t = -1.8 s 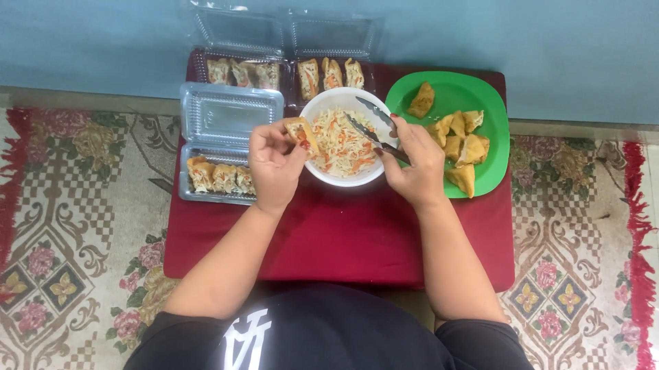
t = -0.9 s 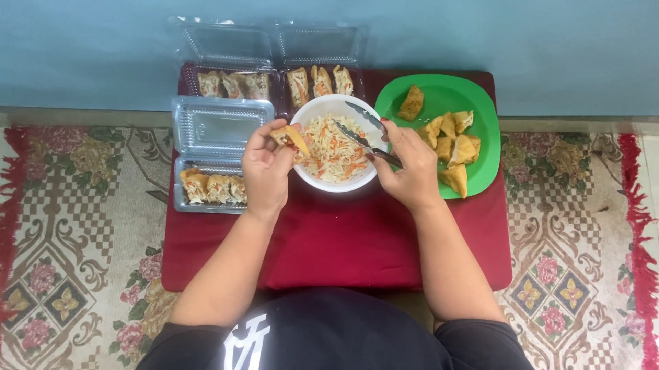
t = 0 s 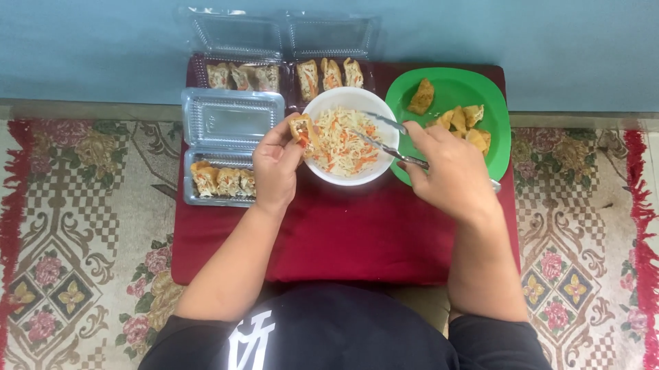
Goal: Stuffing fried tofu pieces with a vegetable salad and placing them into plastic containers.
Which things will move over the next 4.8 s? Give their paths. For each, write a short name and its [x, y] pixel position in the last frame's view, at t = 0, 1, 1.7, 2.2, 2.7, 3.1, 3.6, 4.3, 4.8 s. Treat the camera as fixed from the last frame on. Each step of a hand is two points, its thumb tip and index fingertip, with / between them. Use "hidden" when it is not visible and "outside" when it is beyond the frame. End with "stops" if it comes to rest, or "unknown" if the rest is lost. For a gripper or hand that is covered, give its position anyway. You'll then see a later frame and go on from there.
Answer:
stuffed fried tofu piece: [304, 134] [300, 132] [309, 134] [311, 135] stops
metal kitchen tongs: [410, 148] [383, 138] [362, 170] [363, 166] [381, 167] [385, 166] [391, 171] [397, 173] [400, 177]
left hand: [306, 141]/[298, 116] [302, 137]/[295, 116] [308, 144]/[297, 121] [311, 150]/[302, 128] [301, 139]/[305, 126] [308, 140]/[304, 121] [315, 140]/[309, 118] [315, 141]/[313, 125] [307, 134]/[309, 122]
right hand: [406, 166]/[407, 129] [384, 146]/[367, 127] [361, 190]/[357, 155] [368, 190]/[367, 155] [381, 191]/[380, 155] [389, 194]/[389, 156] [392, 196]/[393, 160] [400, 198]/[402, 161] [401, 202]/[402, 163]

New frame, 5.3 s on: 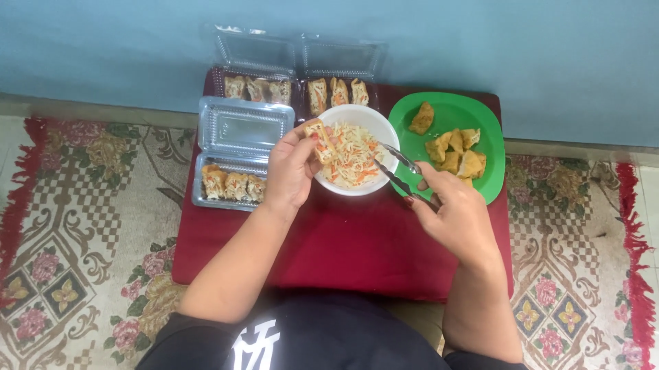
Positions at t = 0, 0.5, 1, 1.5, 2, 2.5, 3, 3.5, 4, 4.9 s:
metal kitchen tongs: [412, 180] [408, 180] [411, 178] [409, 165] [421, 154] [421, 150] [423, 148] [420, 149] [417, 148] [407, 162]
left hand: [316, 136]/[316, 122] [324, 156]/[315, 121] [321, 152]/[320, 124] [321, 147]/[317, 119] [310, 136]/[317, 121] [313, 134]/[321, 117] [324, 141]/[319, 121] [323, 137]/[317, 118] [308, 127]/[316, 119] [319, 146]/[313, 118]
right hand: [413, 203]/[419, 167] [410, 206]/[415, 168] [413, 207]/[418, 166] [407, 186]/[411, 147] [420, 172]/[419, 133] [421, 171]/[419, 129] [417, 169]/[416, 130] [415, 169]/[414, 130] [415, 170]/[413, 131] [400, 173]/[382, 145]

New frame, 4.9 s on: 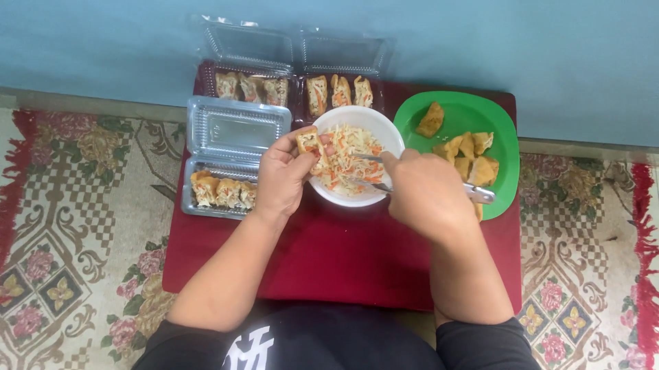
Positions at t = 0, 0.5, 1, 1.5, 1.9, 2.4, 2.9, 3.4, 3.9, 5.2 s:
metal kitchen tongs: [412, 179] [402, 174] [405, 163] [396, 161] [417, 161] [423, 176] [401, 170] [411, 158] [375, 168] [387, 169]
right hand: [404, 191]/[386, 158] [390, 180]/[380, 165] [401, 175]/[391, 148] [392, 178]/[385, 145] [407, 177]/[407, 141] [406, 187]/[402, 154] [390, 176]/[383, 162] [410, 172]/[398, 151] [375, 179]/[363, 151] [384, 188]/[373, 148]

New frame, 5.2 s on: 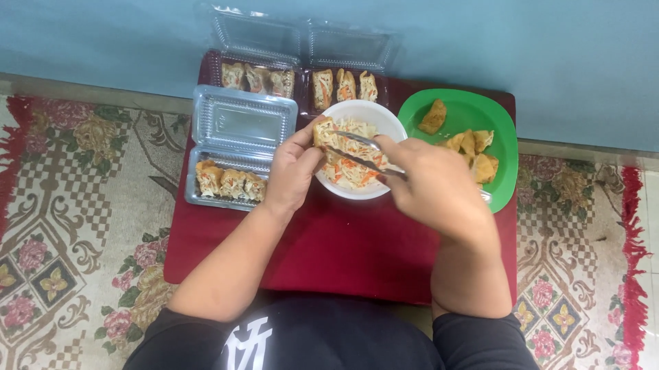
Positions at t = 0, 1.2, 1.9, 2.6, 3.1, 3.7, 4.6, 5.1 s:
metal kitchen tongs: [393, 163] [406, 169] [408, 160] [407, 159] [402, 170] [408, 158] [405, 160] [406, 165]
left hand: [322, 153]/[323, 117] [317, 139]/[319, 117] [314, 143]/[319, 115] [314, 142]/[319, 116] [321, 145]/[319, 117] [335, 155]/[322, 115] [311, 151]/[321, 116] [318, 151]/[323, 118]
right hand: [390, 181]/[380, 142] [392, 174]/[384, 156] [404, 174]/[395, 145] [405, 177]/[395, 147] [397, 184]/[384, 152] [405, 177]/[400, 145] [404, 177]/[394, 144] [401, 177]/[391, 151]

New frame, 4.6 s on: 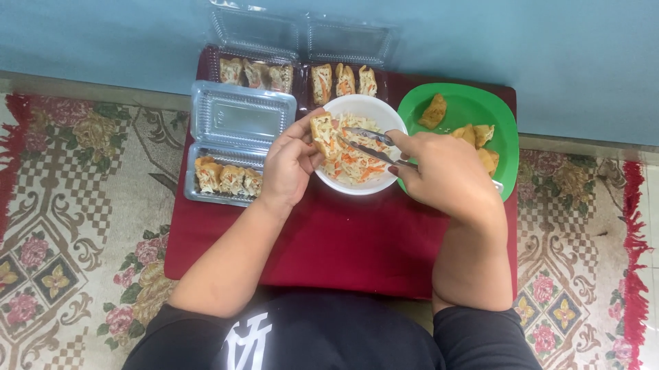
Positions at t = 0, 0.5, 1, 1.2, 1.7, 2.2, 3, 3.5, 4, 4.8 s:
metal kitchen tongs: [404, 154] [405, 159] [401, 166] [407, 166] [424, 162] [420, 165] [429, 160] [426, 161] [426, 163] [429, 166]
left hand: [309, 147]/[319, 111] [316, 147]/[321, 114] [317, 148]/[321, 117] [317, 148]/[322, 116] [331, 148]/[324, 113] [325, 141]/[323, 115] [335, 147]/[323, 113] [322, 142]/[322, 113] [326, 145]/[322, 112] [325, 147]/[321, 113]
right hand: [403, 171]/[393, 138] [400, 171]/[390, 146] [398, 180]/[384, 152] [405, 183]/[389, 149] [418, 179]/[410, 145] [417, 183]/[408, 146] [422, 176]/[417, 142] [418, 178]/[414, 143] [419, 180]/[415, 145] [413, 174]/[402, 145]

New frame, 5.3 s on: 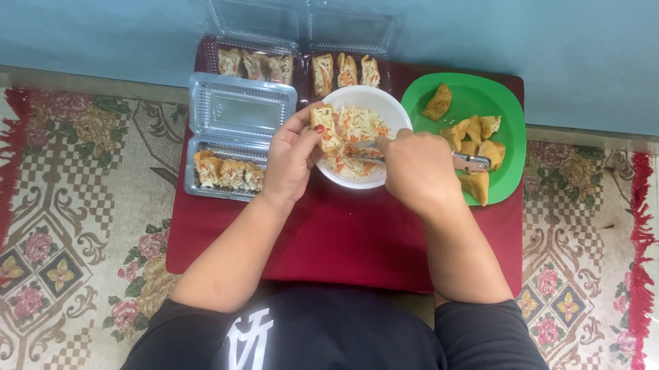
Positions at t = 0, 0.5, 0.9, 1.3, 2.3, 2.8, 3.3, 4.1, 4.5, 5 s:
metal kitchen tongs: [414, 157] [426, 145] [399, 144] [399, 140] [409, 152] [416, 148] [417, 148] [415, 144] [411, 144] [423, 142]
left hand: [322, 130]/[321, 105] [315, 126]/[319, 104] [312, 125]/[320, 106] [311, 125]/[321, 108] [334, 144]/[327, 108] [328, 139]/[326, 111] [328, 135]/[326, 109] [330, 146]/[330, 111] [335, 146]/[329, 114] [324, 138]/[328, 114]
right hand: [398, 160]/[384, 145] [421, 154]/[410, 131] [395, 160]/[382, 131] [393, 155]/[383, 120] [403, 169]/[393, 132] [413, 168]/[406, 129] [412, 167]/[406, 130] [410, 163]/[405, 124] [407, 163]/[401, 125] [419, 164]/[409, 114]

